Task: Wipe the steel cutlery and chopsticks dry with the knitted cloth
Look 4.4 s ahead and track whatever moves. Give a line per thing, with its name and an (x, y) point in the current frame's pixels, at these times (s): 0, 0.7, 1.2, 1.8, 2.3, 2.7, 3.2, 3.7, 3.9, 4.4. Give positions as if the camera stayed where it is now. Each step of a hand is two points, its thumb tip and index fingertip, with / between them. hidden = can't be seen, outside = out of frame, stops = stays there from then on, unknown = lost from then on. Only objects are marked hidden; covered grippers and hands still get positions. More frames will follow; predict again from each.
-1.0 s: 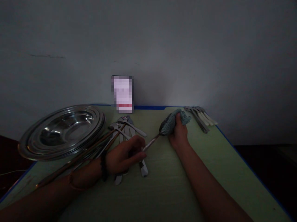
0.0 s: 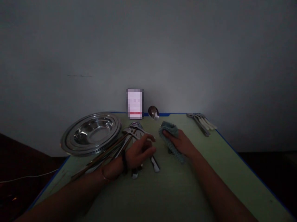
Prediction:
blue-green knitted cloth: (170, 137) (166, 146) (188, 140) (171, 150) (179, 142) (168, 145) (168, 146) (182, 144) (168, 146) (167, 143)
large steel spoon: (151, 129) (155, 141) (163, 139) (159, 146) (166, 141) (159, 143) (158, 145) (167, 143) (158, 146) (157, 142)
left hand: (156, 148)/(155, 143) (149, 135)/(154, 145) unknown
right hand: (162, 135)/(162, 139) (170, 148)/(162, 147) (182, 140)/(182, 141) (171, 150)/(168, 152) (173, 145)/(174, 145) (166, 148)/(167, 150) (168, 147)/(167, 150) (176, 146)/(177, 146) (168, 148)/(169, 149) (171, 145)/(165, 143)

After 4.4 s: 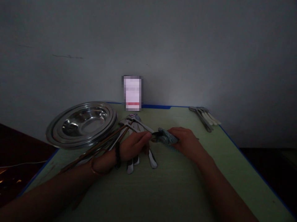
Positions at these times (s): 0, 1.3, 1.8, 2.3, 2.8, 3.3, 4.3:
blue-green knitted cloth: (166, 138) (165, 138) (164, 143) (184, 139) (170, 153) (195, 152) (180, 156)
large steel spoon: (155, 136) (154, 138) (154, 141) (169, 139) (156, 142) (171, 148) (163, 152)
left hand: (151, 133)/(151, 147) (150, 135)/(151, 153) (154, 142)/(149, 151) (156, 146)/(154, 140) (153, 150)/(156, 138) (157, 153)/(152, 143) (157, 157)/(155, 147)
right hand: (170, 140)/(164, 138) (167, 142)/(159, 137) (165, 143)/(155, 139) (178, 144)/(181, 143) (162, 151)/(166, 154) (183, 150)/(189, 153) (169, 154)/(179, 157)

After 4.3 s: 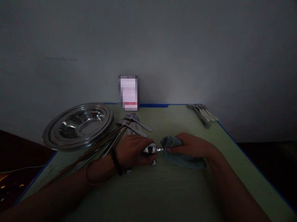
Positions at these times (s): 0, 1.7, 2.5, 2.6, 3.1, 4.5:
blue-green knitted cloth: (177, 154) (179, 137) (189, 143) (197, 147) stops
large steel spoon: (161, 150) (164, 136) (173, 129) (173, 130) (209, 107) (208, 111)
left hand: (155, 156)/(153, 145) (145, 130)/(140, 147) (141, 128)/(151, 129) (143, 130)/(151, 128) (151, 139)/(154, 134) (153, 142)/(155, 140)
right hand: (167, 152)/(177, 155) (172, 137)/(173, 136) (181, 121)/(173, 126) (178, 128)/(172, 134) (211, 113)/(208, 113) (208, 117)/(208, 117)

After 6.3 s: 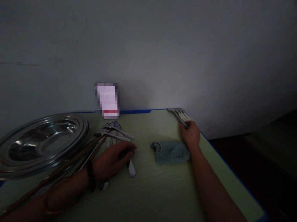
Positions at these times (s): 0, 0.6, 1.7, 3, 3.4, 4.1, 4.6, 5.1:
blue-green knitted cloth: (171, 152) (171, 152) (143, 128) (142, 127) (142, 127) (141, 128) (141, 128) (135, 132)
left hand: (133, 153)/(136, 151) (133, 153)/(136, 152) (129, 154)/(134, 141) (131, 158)/(137, 145) (131, 158)/(135, 152) (111, 156)/(118, 145) (121, 151)/(119, 147) (118, 149)/(116, 145)
right hand: (182, 125)/(185, 123) (169, 125)/(169, 124) (144, 138)/(144, 129) (146, 134)/(143, 129) (145, 135)/(143, 130) (145, 136)/(143, 131) (145, 136)/(142, 131) (139, 142)/(136, 135)

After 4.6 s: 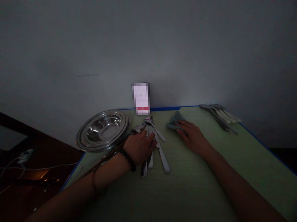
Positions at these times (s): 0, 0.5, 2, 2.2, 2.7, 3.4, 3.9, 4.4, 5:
blue-green knitted cloth: (175, 122) (170, 125) (167, 126) (167, 126) (167, 125) (160, 132) (161, 127) (196, 112) (194, 115)
small steel spoon: (156, 130) (156, 129) (150, 124) (150, 124) (147, 124) (147, 124) (150, 134) (170, 126) (164, 125)
left hand: (156, 142)/(153, 138) (152, 140)/(150, 137) (154, 139)/(152, 131) (153, 139)/(152, 136) (153, 137)/(149, 138) (151, 137)/(148, 137) (149, 136)/(150, 130) (160, 136)/(165, 135) (155, 133)/(159, 128)
right hand: (178, 131)/(174, 126) (171, 136)/(167, 129) (169, 136)/(166, 129) (169, 136)/(166, 129) (169, 136)/(165, 130) (165, 145)/(157, 139) (165, 137)/(160, 131) (203, 112)/(195, 110) (205, 114)/(198, 114)

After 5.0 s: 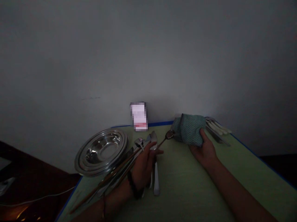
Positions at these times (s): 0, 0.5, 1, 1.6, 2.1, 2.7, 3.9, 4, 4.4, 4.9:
blue-green knitted cloth: (190, 129) (183, 137) (176, 146) (172, 143) (176, 148) (173, 143) (173, 144) (173, 144) (174, 145) (177, 140)
small steel spoon: (162, 142) (164, 140) (164, 153) (165, 150) (166, 147) (166, 148) (164, 151) (163, 150) (165, 149) (166, 152)
left hand: (155, 150)/(158, 144) (156, 149)/(161, 144) (161, 154)/(166, 153) (161, 153)/(162, 160) (160, 151)/(162, 158) (162, 152)/(163, 159) (163, 153)/(164, 158) (163, 154)/(164, 158) (163, 153)/(164, 159) (163, 156)/(168, 161)

